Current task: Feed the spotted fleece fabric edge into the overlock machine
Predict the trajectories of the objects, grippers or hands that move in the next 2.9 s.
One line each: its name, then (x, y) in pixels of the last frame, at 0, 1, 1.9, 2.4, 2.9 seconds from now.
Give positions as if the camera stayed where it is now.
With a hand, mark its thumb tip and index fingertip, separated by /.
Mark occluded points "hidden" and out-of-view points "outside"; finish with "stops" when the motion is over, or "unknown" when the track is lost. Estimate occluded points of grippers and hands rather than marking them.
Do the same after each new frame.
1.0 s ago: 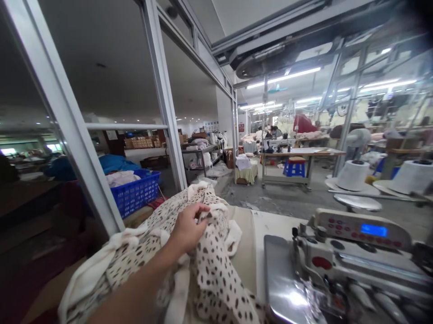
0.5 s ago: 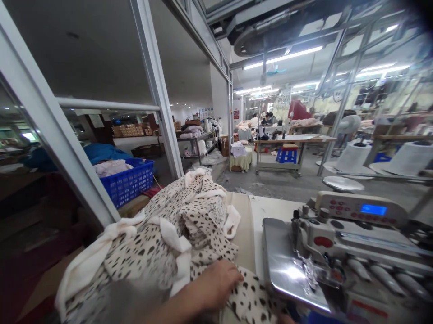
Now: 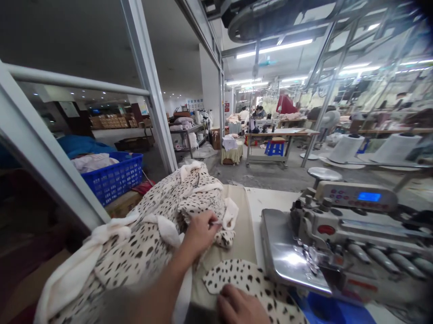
cream spotted fleece garment: (237, 277) (269, 304) (285, 302) (304, 297) (262, 268)
black thread snips: hidden (306, 297) (319, 307) hidden hidden
left hand: (218, 224)/(218, 225) (286, 307)/(277, 271) outside/(296, 283) (307, 270)/(311, 276) (319, 283)/(320, 286)
right hand: (221, 300)/(215, 298) (284, 281)/(276, 287) (294, 299)/(293, 307) unknown

